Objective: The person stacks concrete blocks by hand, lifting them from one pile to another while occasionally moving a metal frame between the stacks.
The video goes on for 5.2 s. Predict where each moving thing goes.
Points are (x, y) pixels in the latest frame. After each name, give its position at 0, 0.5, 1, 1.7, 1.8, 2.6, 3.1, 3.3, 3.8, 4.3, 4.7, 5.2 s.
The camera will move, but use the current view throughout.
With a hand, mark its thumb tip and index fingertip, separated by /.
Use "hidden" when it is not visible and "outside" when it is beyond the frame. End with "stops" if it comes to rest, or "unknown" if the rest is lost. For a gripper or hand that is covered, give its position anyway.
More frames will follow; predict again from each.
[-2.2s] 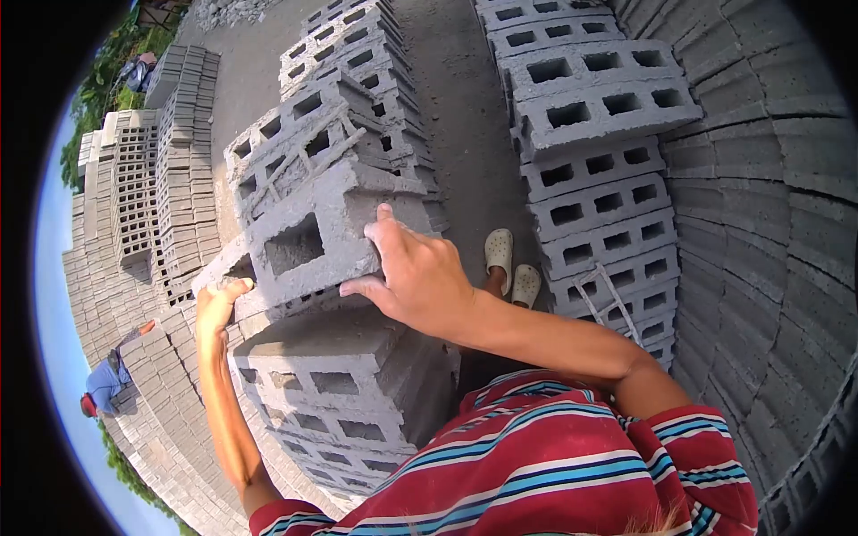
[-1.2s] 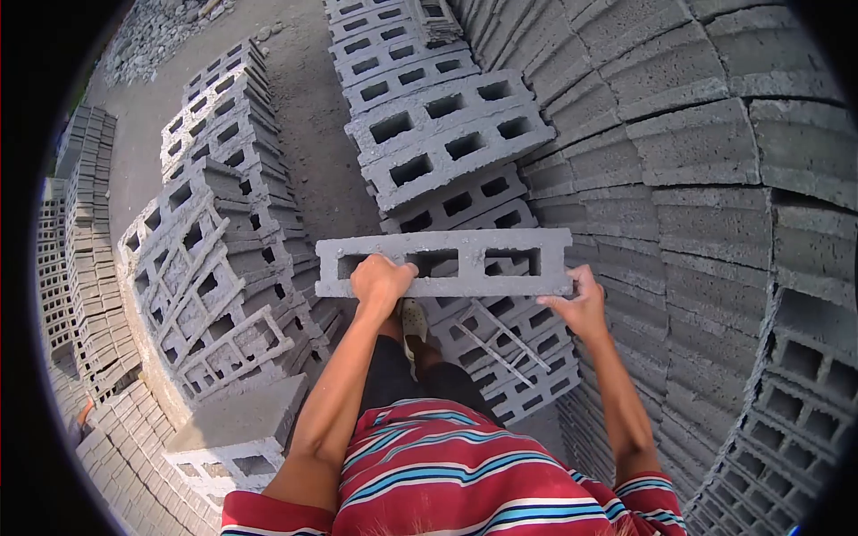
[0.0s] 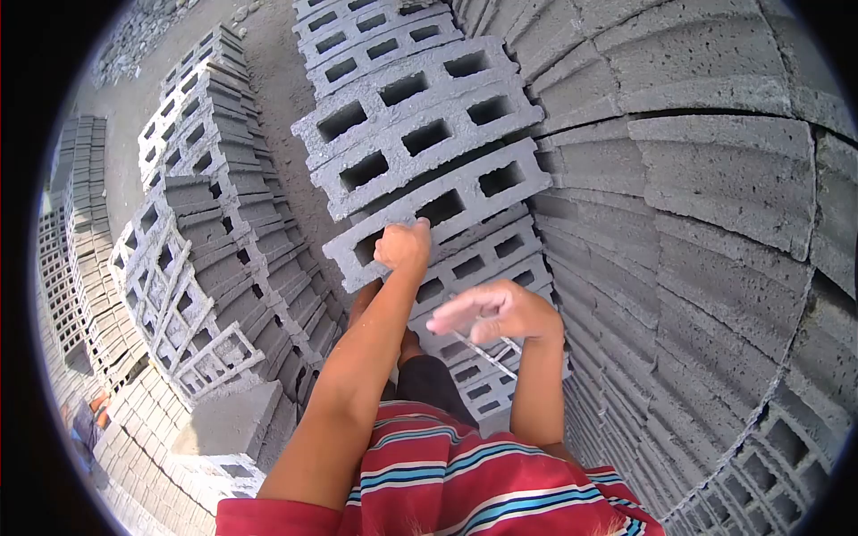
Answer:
gray three-hole concrete block: (438, 212) (439, 213) (436, 213) (443, 215) (443, 216) (448, 202) (445, 202) (458, 204) (422, 197) (422, 197) (422, 197) (412, 199)
gray three-hole concrete block: (424, 138) (424, 138) (424, 138) (424, 138) (424, 138) (424, 138) (424, 138) (424, 138) (417, 149) (405, 142) (406, 141) (409, 133)
left hand: (424, 226)/(405, 237) (350, 247)/(328, 235) (322, 237)/(322, 253) (370, 261)/(360, 261) (369, 258)/(357, 260) (377, 239)/(355, 246) (345, 235)/(356, 239) (309, 218)/(330, 227) (307, 176)/(338, 183) (293, 153)/(324, 156) (291, 153)/(316, 166) (305, 202)/(325, 214)
right hand: (451, 311)/(434, 282) (571, 268)/(535, 228) (459, 209)/(477, 188) (458, 201)/(482, 194) (460, 201)/(483, 197) (465, 184)/(488, 183) (464, 184)/(496, 177) (466, 186)/(503, 169) (380, 158)/(408, 145) (375, 152)/(398, 144) (376, 151)/(400, 139) (416, 146)/(450, 132)

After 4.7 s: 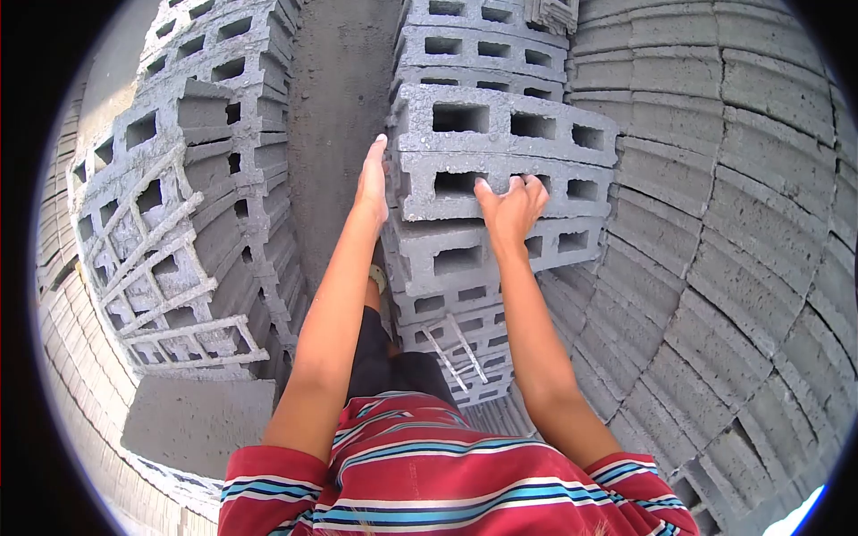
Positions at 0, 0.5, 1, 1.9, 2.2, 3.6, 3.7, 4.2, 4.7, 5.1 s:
gray three-hole concrete block: (507, 251) (501, 252) (504, 251) (506, 240) (509, 243) (510, 232) stops
gray three-hole concrete block: (196, 440) (196, 440) (196, 440) (196, 440) (196, 440) (202, 455) (202, 450) (204, 451) (237, 489) (354, 463)
left hand: (384, 134)/(388, 151) (371, 196)/(375, 207) (400, 232)/(402, 248) (416, 217)/(402, 239) (404, 219)/(404, 228) (186, 486)/(162, 480) (186, 483)/(164, 478) (175, 462)/(165, 455) (217, 524)/(197, 518) (327, 516)/(284, 511)
right hand: (482, 185)/(508, 185) (530, 210)/(558, 210) (534, 243)/(559, 240) (535, 237)/(559, 234) (539, 244)/(567, 241) (290, 511)/(303, 467) (273, 506)/(294, 465) (258, 512)/(285, 484) (337, 526)/(356, 510) (464, 514)/(460, 496)

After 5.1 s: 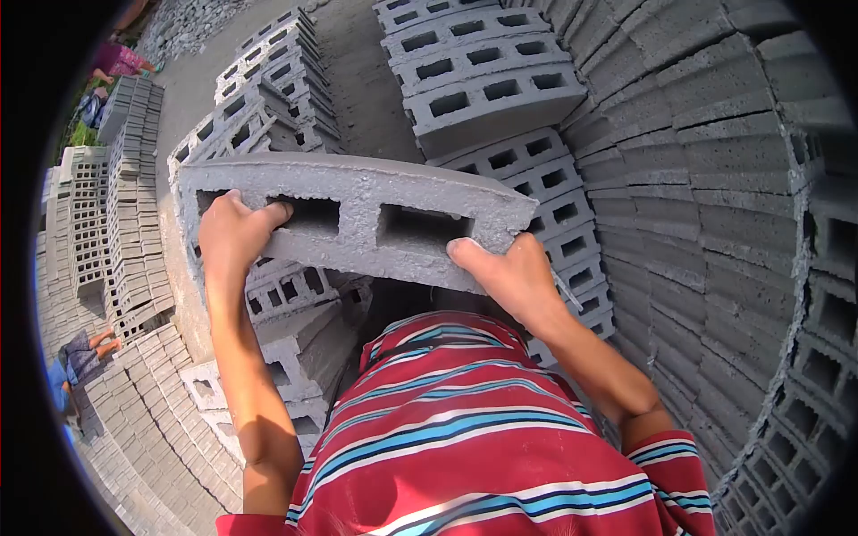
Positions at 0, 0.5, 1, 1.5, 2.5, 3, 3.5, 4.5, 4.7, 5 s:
gray three-hole concrete block: (346, 218) (476, 186) (477, 164) (504, 150) (507, 146) (510, 135) stops
left hand: (281, 210)/(250, 217) (436, 183)/(420, 193) (456, 165)/(440, 177) (493, 146)/(476, 155) (412, 144)/(443, 158) (421, 134)/(449, 141) (410, 138)/(434, 161) (408, 135)/(430, 145) (385, 129)/(395, 151) (311, 110)/(315, 127)
right hand: (461, 244)/(477, 264) (564, 185)/(576, 199) (550, 142)/(575, 136) (576, 124)/(587, 122) (528, 134)/(541, 135) (530, 126)/(543, 128) (528, 125)/(543, 125) (540, 159)/(559, 159) (526, 164)/(543, 163) (487, 200)/(501, 194)

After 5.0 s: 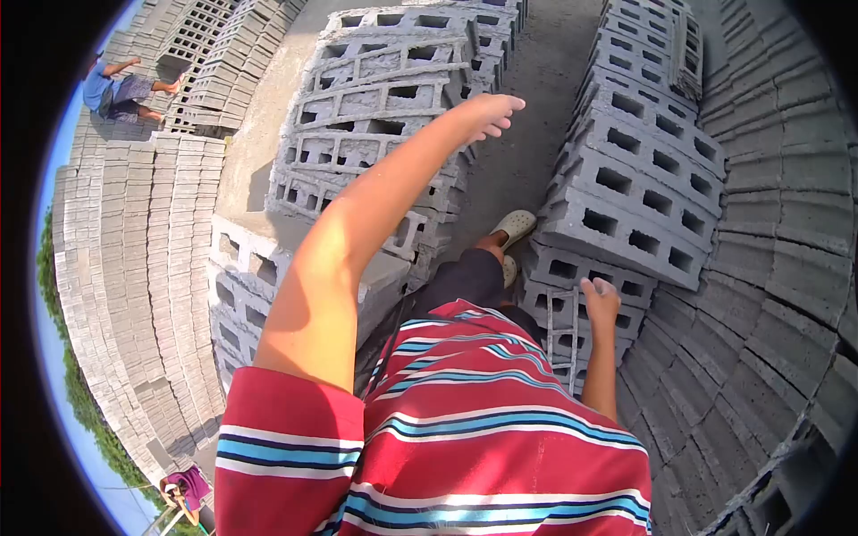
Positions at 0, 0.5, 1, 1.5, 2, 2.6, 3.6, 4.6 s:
gray three-hole concrete block: (275, 272) (275, 272) (275, 272) (309, 261) (315, 253) (347, 267) (569, 304) (604, 284)
left hand: (524, 106)/(509, 116) (315, 133)/(312, 134) (332, 167)/(338, 164) (230, 243)/(213, 227) (229, 236)/(222, 233) (237, 242)/(218, 236) (513, 263)/(492, 255) (555, 269)/(533, 266)
right hand: (586, 282)/(596, 282) (582, 316)/(595, 311) (498, 264)/(510, 246) (354, 329)/(390, 324) (318, 309)/(354, 323) (444, 342)/(456, 353) (634, 356)/(640, 366) (672, 309)/(685, 315)

